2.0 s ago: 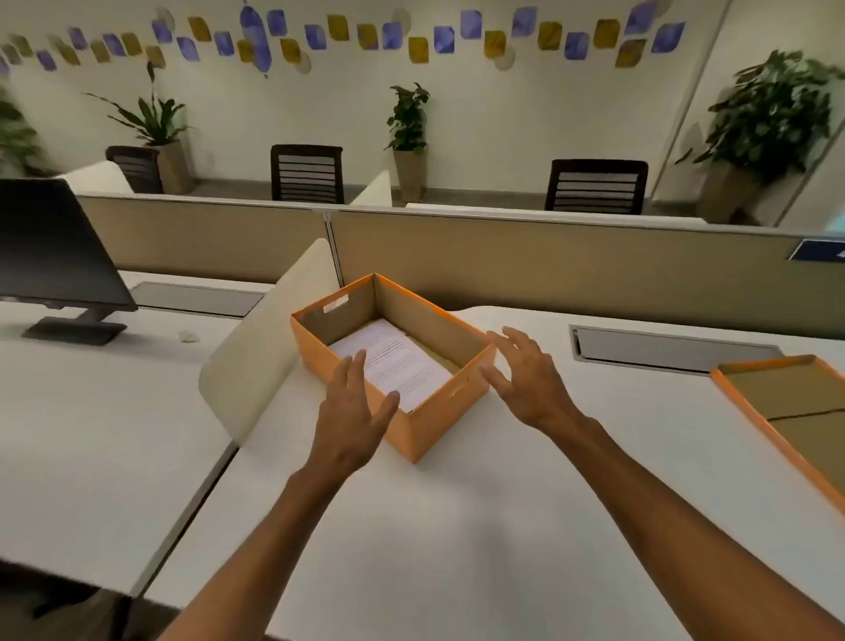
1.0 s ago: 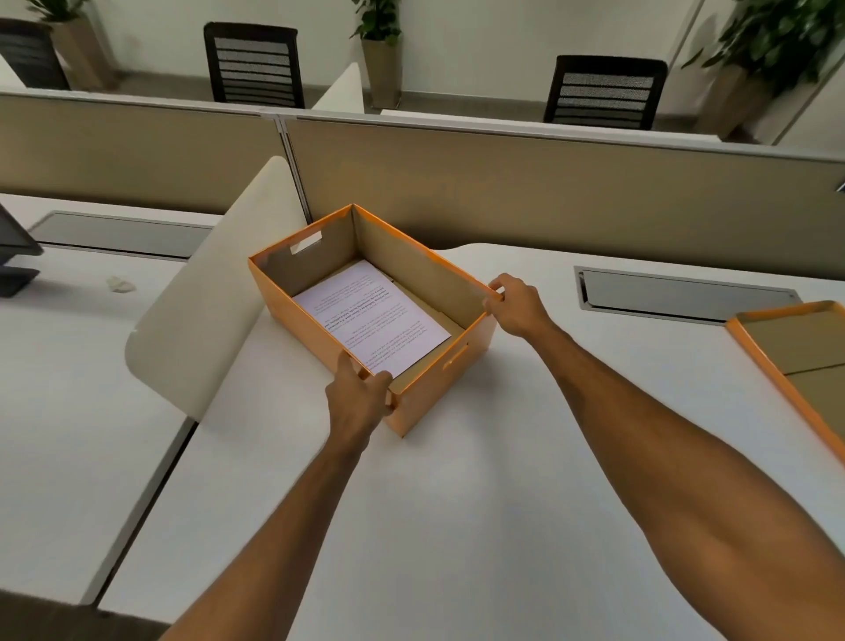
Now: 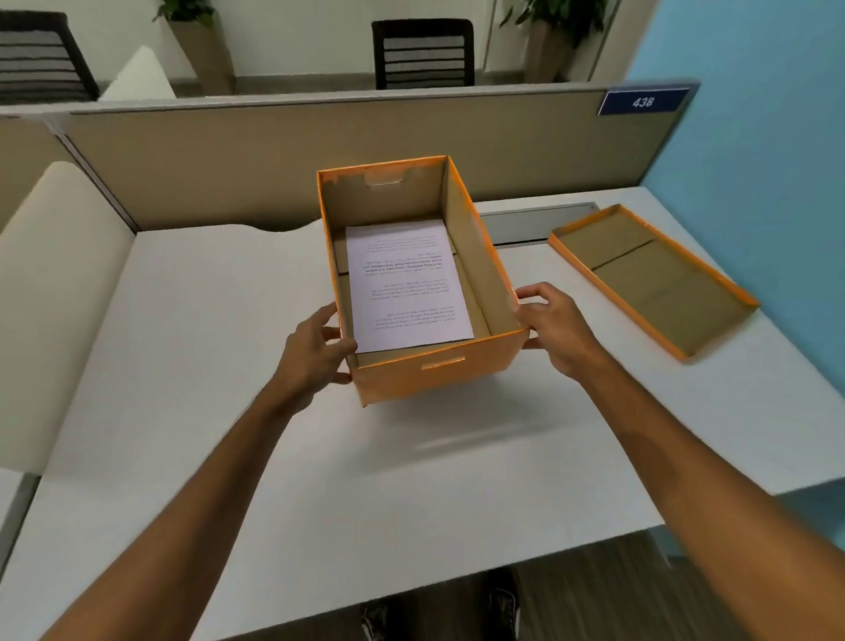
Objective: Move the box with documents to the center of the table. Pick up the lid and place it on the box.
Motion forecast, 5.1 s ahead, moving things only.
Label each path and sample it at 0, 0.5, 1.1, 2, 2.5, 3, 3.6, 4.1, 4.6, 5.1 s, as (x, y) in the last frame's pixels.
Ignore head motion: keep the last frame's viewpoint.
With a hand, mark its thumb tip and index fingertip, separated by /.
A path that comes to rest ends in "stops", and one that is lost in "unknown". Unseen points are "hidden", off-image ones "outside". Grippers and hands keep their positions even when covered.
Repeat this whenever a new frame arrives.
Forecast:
orange cardboard box with documents: (417, 283) (502, 336) (514, 356) (505, 359) stops
orange box lid: (652, 279) (652, 279) (652, 279) (652, 279) (659, 276) (645, 282) (675, 255) (701, 158) (700, 156) (611, 174)
left hand: (361, 338)/(342, 300) (456, 393)/(428, 355) (472, 414)/(442, 377) (737, 312)/(711, 287) (708, 323)/(670, 311) (666, 328)/(652, 327) (727, 284)/(707, 280) (810, 201)/(768, 203) (716, 210)/(676, 191) (603, 224)/(567, 217)
right hand: (513, 302)/(512, 297) (611, 365)/(602, 346) (625, 398)/(617, 375) (741, 318)/(736, 310) (733, 312)/(726, 300) (712, 329)/(703, 311) (749, 281)/(717, 282) (774, 236)/(776, 212) (833, 197)/(815, 177) (758, 220)/(738, 198)

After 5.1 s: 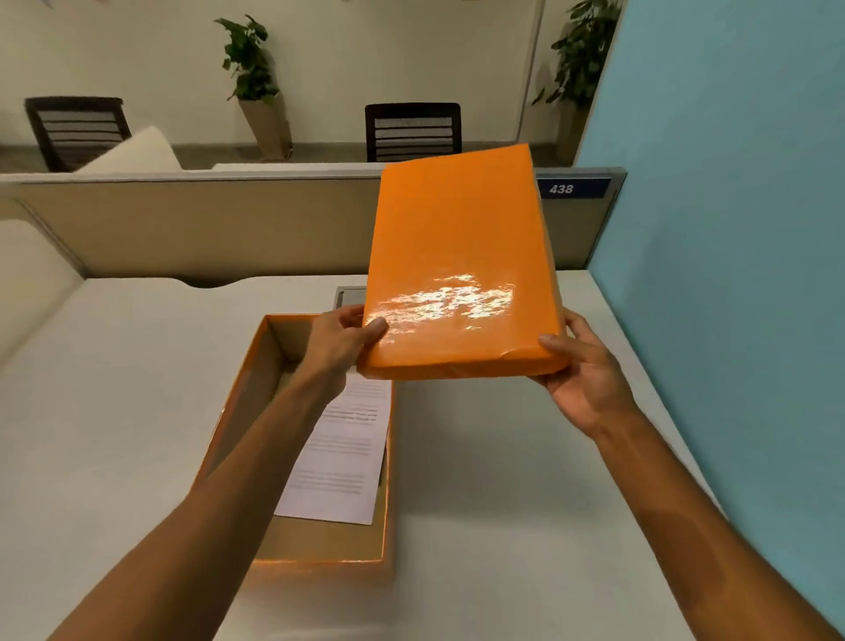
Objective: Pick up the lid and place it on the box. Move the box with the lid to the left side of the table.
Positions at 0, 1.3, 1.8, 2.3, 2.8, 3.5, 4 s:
orange box lid: (461, 264) (303, 427) (302, 428) (308, 423) (323, 425) (329, 431) (317, 427)
left hand: (384, 321)/(370, 308) (199, 496)/(193, 470) (198, 503)/(194, 473) (219, 466)/(208, 425) (236, 349)/(245, 353) (243, 346)/(243, 340) (229, 394)/(228, 376)
right hand: (540, 335)/(545, 306) (369, 482)/(389, 458) (368, 487)/(386, 462) (366, 455)/(395, 430) (377, 348)/(394, 332) (385, 339)/(396, 330) (378, 386)/(388, 383)

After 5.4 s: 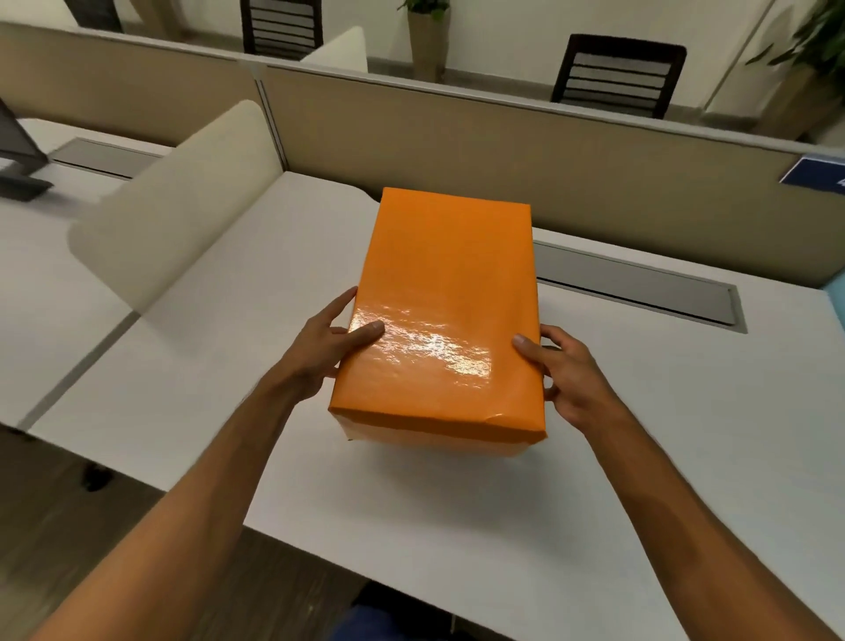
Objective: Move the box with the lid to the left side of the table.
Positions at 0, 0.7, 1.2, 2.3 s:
orange cardboard box with documents: (446, 349) (338, 281) (300, 249) (288, 235)
orange box lid: (448, 309) (312, 229) (273, 199) (267, 190)
left hand: (381, 321)/(357, 287) (250, 228)/(247, 210) (220, 195)/(221, 184) (226, 192)/(215, 171)
right hand: (516, 334)/(525, 323) (362, 249)/(385, 251) (310, 221)/(335, 225) (323, 204)/(347, 217)

